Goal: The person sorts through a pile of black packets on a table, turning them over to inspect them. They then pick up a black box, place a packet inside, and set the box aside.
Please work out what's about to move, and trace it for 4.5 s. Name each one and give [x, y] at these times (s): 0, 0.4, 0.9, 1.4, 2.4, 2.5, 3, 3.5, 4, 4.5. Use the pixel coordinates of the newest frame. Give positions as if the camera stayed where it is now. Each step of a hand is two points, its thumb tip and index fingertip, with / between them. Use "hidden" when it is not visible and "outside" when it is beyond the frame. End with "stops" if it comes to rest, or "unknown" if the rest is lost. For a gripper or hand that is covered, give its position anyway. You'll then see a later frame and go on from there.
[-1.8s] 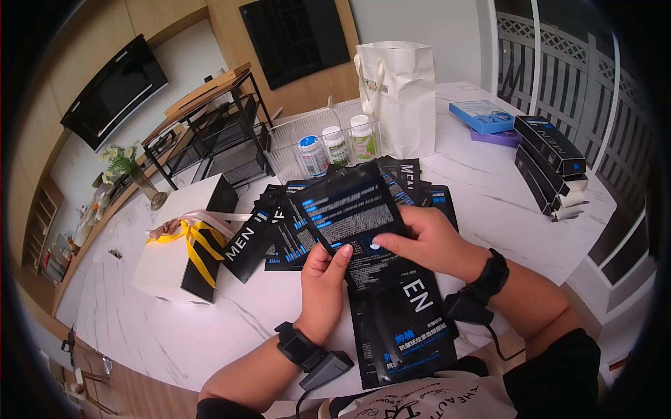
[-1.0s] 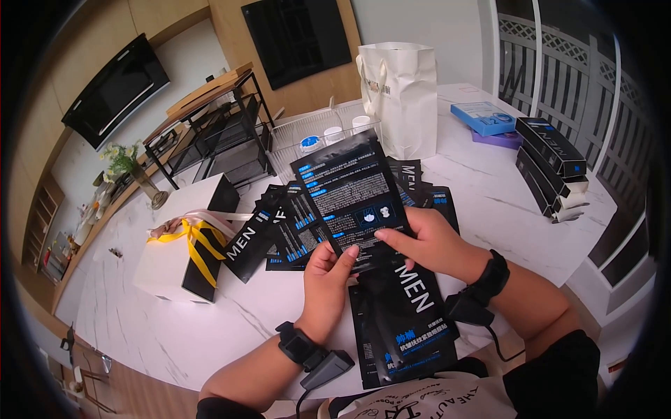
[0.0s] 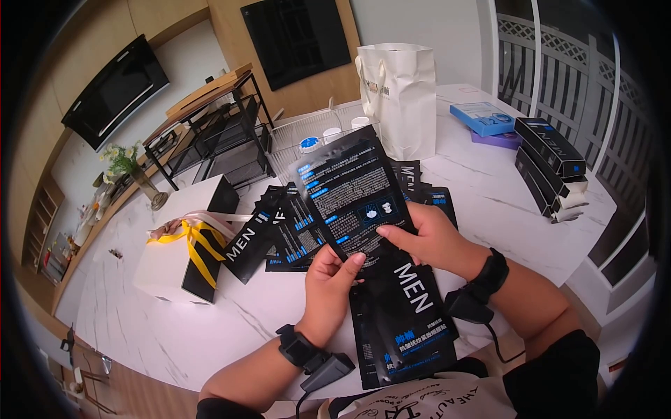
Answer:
black MEN packet: [354, 199] [357, 200] [358, 202] [364, 194] [382, 281] [384, 285] [386, 285] [381, 270] [382, 262] [383, 261]
left hand: [356, 254]/[358, 246] [357, 253]/[359, 246] [359, 254]/[360, 249] [337, 245]/[351, 236] [352, 249]/[358, 240] [352, 248]/[359, 242] [354, 249]/[361, 242] [343, 246]/[352, 237] [355, 251]/[360, 241] [355, 252]/[358, 242]
right hand: [384, 234]/[380, 223] [385, 235]/[382, 227] [385, 238]/[382, 228] [391, 235]/[386, 208] [385, 229]/[386, 228] [384, 239]/[384, 232] [385, 237]/[386, 233] [379, 233]/[379, 234] [384, 231]/[387, 228] [383, 230]/[382, 226]

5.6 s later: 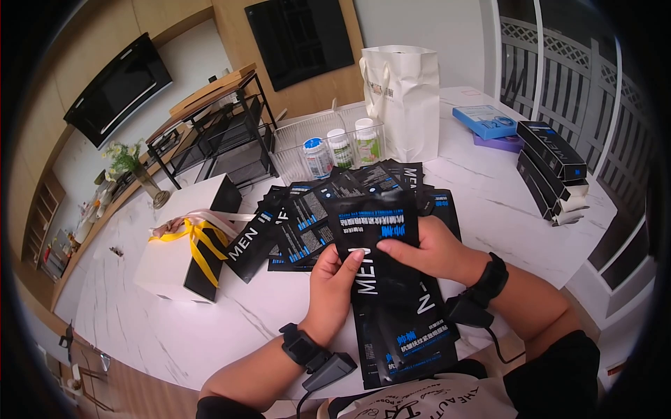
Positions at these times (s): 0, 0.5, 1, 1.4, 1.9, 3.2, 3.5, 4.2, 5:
black MEN packet: [380, 249] [374, 233] [373, 230] [374, 231] [367, 214] [407, 297] [407, 308] [411, 326] [410, 322]
left hand: [359, 251]/[363, 245] [359, 251]/[362, 240] [362, 255]/[364, 242] [361, 254]/[363, 243] [357, 250]/[357, 237] [372, 262]/[372, 245] [380, 271]/[383, 250] unknown
right hand: [384, 249]/[377, 232] [382, 245]/[377, 235] [384, 246]/[377, 234] [383, 246]/[379, 235] [383, 239]/[377, 229] [391, 265]/[388, 244] [392, 271]/[390, 251] [384, 287]/[396, 267] [395, 251]/[398, 249]

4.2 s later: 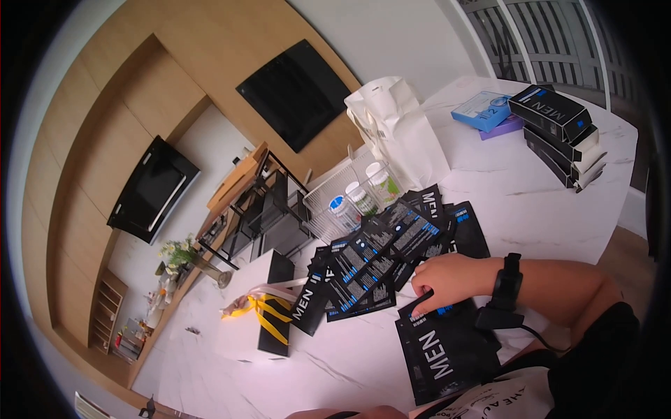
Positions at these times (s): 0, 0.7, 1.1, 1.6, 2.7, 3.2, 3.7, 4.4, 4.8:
black MEN packet: [409, 229] [409, 229] [409, 229] [409, 229] [409, 229] [409, 229] [409, 229] [408, 231] [387, 226]
left hand: outside outside [465, 384]/[503, 344] [408, 289]/[411, 274] [394, 286]/[398, 280] [395, 286]/[397, 274] [392, 285]/[396, 276] [390, 281]/[395, 274] [362, 253]/[360, 241]
right hand: [418, 315]/[428, 294] [423, 281]/[426, 278] [428, 265]/[425, 242] [433, 270]/[421, 237] [427, 265]/[423, 230] [430, 258]/[424, 226] [430, 258]/[427, 223] [434, 252]/[430, 245] [403, 203]/[399, 197]

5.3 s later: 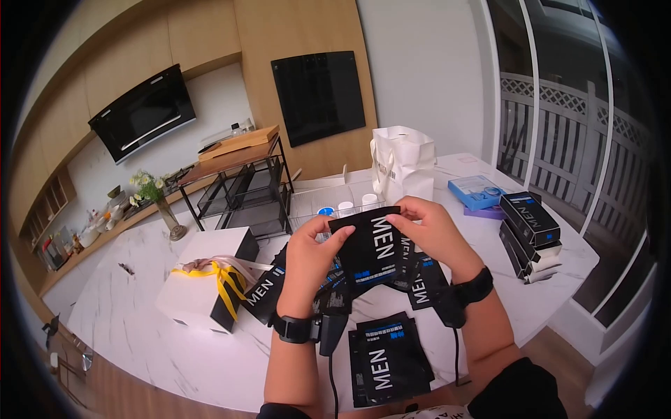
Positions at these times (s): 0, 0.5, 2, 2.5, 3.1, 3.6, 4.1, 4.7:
black MEN packet: [369, 251] [376, 274] [361, 240] [363, 239] [374, 227] [372, 224] [367, 227] [379, 202]
left hand: [351, 230]/[343, 229] [363, 251]/[358, 240] [351, 240]/[347, 227] [353, 246]/[349, 234] [355, 248]/[348, 232] [358, 249]/[351, 236] [354, 245]/[349, 229] [351, 242]/[340, 233]
right hand: [392, 221]/[393, 221] [385, 245]/[386, 239] [381, 249]/[395, 243] [386, 240]/[398, 235] [390, 230]/[393, 222] [389, 235]/[396, 225] [384, 245]/[388, 233] [387, 234]/[390, 224]

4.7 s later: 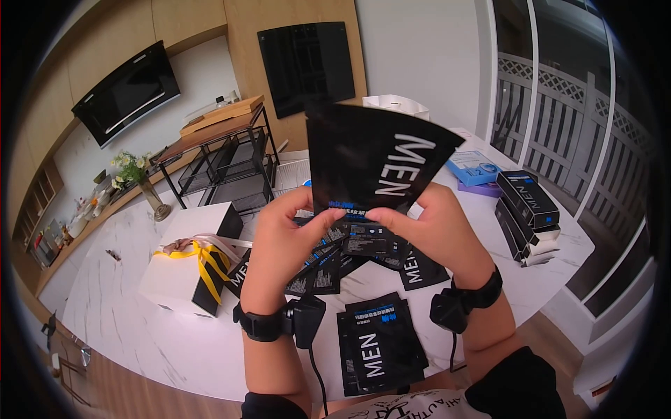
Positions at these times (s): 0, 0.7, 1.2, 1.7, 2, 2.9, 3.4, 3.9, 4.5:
black MEN packet: [369, 173] [368, 160] [367, 164] [372, 262] [359, 211] [354, 223] [361, 225] [365, 213] [359, 213]
left hand: [337, 217]/[325, 207] [347, 221]/[334, 212] [344, 219]/[334, 206] [337, 203]/[345, 203] [336, 199]/[327, 197] [345, 214]/[333, 208] [345, 209]/[332, 207] [349, 214]/[337, 197] [343, 211]/[331, 203]
right hand: [379, 209]/[382, 197] [380, 214]/[383, 205] [379, 215]/[383, 204] [390, 207]/[385, 191] [411, 173]/[408, 146] [379, 217]/[383, 211] [380, 211]/[382, 198] stops

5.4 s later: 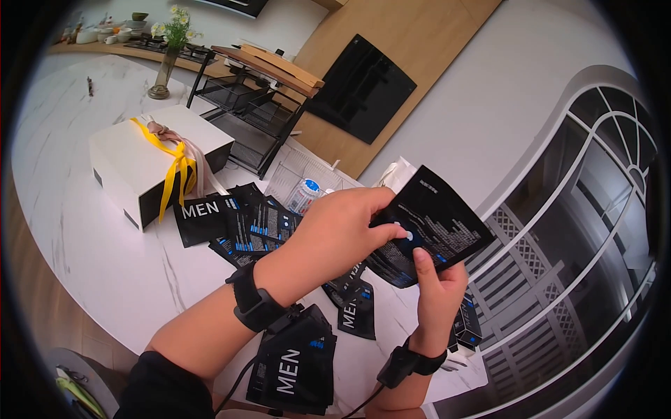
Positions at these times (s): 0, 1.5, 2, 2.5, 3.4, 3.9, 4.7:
black MEN packet: [421, 230] [451, 229] [450, 228] [415, 234] [399, 260] [332, 336] [294, 364]
left hand: [398, 238]/[389, 219] [419, 258]/[397, 247] [411, 258]/[401, 241] [395, 217]/[393, 182] [391, 246]/[399, 202] [344, 271]/[338, 256] [331, 283]/[326, 274]
right hand: [418, 251]/[423, 240] [448, 253]/[452, 236] [448, 253]/[452, 236] [417, 254]/[420, 238] [421, 253]/[441, 226] [342, 290]/[336, 277] [302, 317]/[299, 313]

